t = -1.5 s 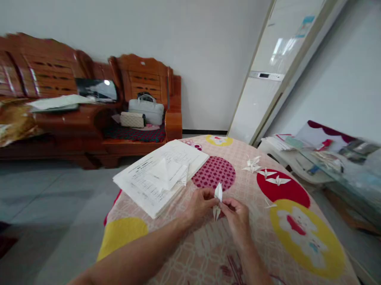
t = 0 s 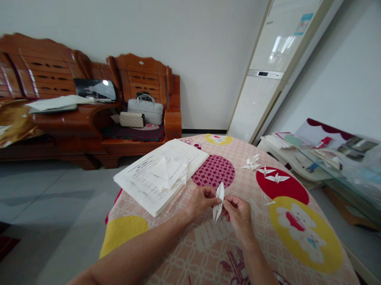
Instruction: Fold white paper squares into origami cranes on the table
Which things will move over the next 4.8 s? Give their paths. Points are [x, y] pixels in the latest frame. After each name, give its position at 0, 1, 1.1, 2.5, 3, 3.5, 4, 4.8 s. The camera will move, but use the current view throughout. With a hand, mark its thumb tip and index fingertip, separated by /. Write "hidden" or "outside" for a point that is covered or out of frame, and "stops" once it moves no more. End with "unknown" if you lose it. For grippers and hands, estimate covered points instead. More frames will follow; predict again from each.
white origami crane: [219, 202] [218, 204] [218, 205] [219, 206] [218, 206] [219, 208] [217, 210] [215, 214]
left hand: [224, 200]/[216, 200] [223, 203]/[219, 195] [224, 203]/[220, 198] [220, 196]/[218, 203] [221, 197]/[214, 203] [221, 198]/[215, 203] [222, 201]/[214, 205] [219, 190]/[212, 198]
right hand: [223, 200]/[221, 205] [220, 205]/[220, 210] [220, 205]/[220, 210] [221, 206]/[221, 211] [220, 203]/[220, 210] [220, 202]/[221, 211] [217, 206]/[220, 214] [214, 206]/[218, 215]

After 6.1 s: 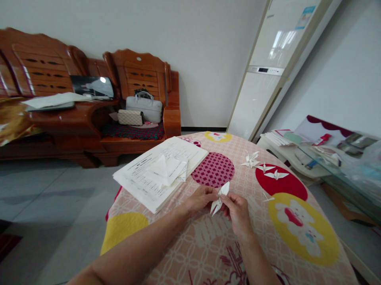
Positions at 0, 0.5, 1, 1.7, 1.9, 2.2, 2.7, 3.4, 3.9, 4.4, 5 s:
white origami crane: [220, 199] [223, 196] [220, 208] [221, 193] [221, 192] [219, 198] [218, 207] stops
left hand: [222, 197]/[217, 202] [222, 198]/[217, 204] [217, 208]/[213, 210] [224, 195]/[221, 192] [222, 191]/[219, 187] [219, 195]/[215, 181] [214, 203]/[217, 188] [210, 214]/[220, 209] [215, 221]/[219, 211] [215, 211]/[218, 210] [215, 205]/[214, 206]
right hand: [222, 195]/[224, 206] [221, 199]/[223, 206] [221, 207]/[223, 213] [224, 194]/[222, 196] [223, 193]/[220, 195] [221, 197]/[221, 203] [219, 208]/[221, 215] [222, 215]/[216, 209] [221, 217]/[216, 210] [223, 215]/[217, 210] [222, 209]/[223, 215]

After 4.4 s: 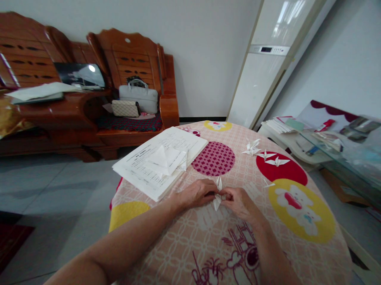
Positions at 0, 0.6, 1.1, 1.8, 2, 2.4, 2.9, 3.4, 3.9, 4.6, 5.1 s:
left hand: [216, 198]/[219, 197] [215, 192]/[215, 194] [216, 194]/[216, 195] [214, 189]/[214, 194] [215, 188]/[214, 192] [214, 190]/[214, 192] [215, 188]/[213, 191] [215, 187]/[211, 191] [216, 188]/[211, 191] [215, 189]/[221, 192] [218, 191]/[221, 193]
right hand: [224, 202]/[218, 197] [222, 196]/[224, 202] [222, 195]/[221, 199] [223, 190]/[224, 198] [222, 190]/[223, 196] [223, 191]/[225, 198] [222, 189]/[221, 195] [222, 189]/[221, 195] [224, 191]/[221, 195] stops

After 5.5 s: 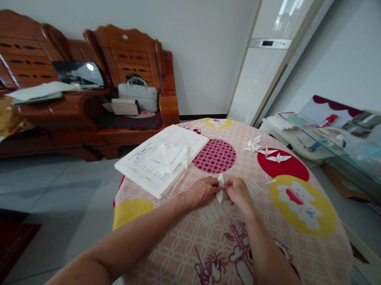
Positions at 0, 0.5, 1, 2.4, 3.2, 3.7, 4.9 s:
white origami crane: [220, 188] [220, 189] [220, 189] [221, 188] [220, 176] [218, 185] [218, 196]
left hand: [217, 193]/[218, 196] [216, 192]/[219, 196] [219, 190]/[221, 194] [223, 184]/[214, 188] [224, 181]/[221, 183] [218, 178]/[213, 183] [213, 195]/[219, 198]
right hand: [225, 189]/[223, 190] [224, 189]/[224, 190] [223, 185]/[224, 189] [223, 185]/[226, 190] [227, 183]/[226, 190] [228, 179]/[227, 186] [224, 193]/[219, 194]

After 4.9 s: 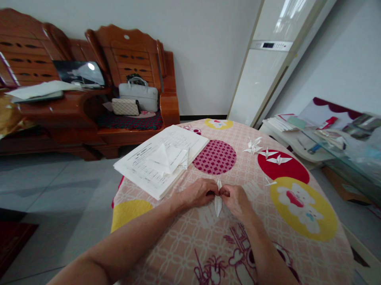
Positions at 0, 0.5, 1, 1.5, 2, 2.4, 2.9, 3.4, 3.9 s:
white origami crane: [218, 198] [219, 197] [220, 189] stops
left hand: [213, 196]/[219, 199] [216, 202]/[220, 200] [216, 195]/[218, 198] [214, 192]/[215, 195] [214, 191]/[214, 194] [213, 191]/[213, 194] [214, 191]/[213, 194] [212, 192]/[216, 186] [218, 193]/[218, 190]
right hand: [224, 194]/[219, 196] [228, 198]/[220, 196] [224, 197]/[222, 203] [224, 194]/[227, 201] [223, 193]/[223, 198] [223, 193]/[223, 197] [223, 193]/[223, 197] [220, 194]/[224, 196] [220, 193]/[221, 190]

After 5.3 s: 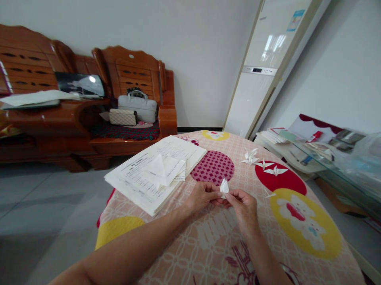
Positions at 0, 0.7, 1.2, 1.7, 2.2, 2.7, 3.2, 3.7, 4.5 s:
right hand: [227, 193]/[226, 196] [226, 193]/[229, 196] [226, 194]/[227, 197] [228, 194]/[228, 197] [226, 192]/[227, 194] [227, 193]/[225, 203] stops

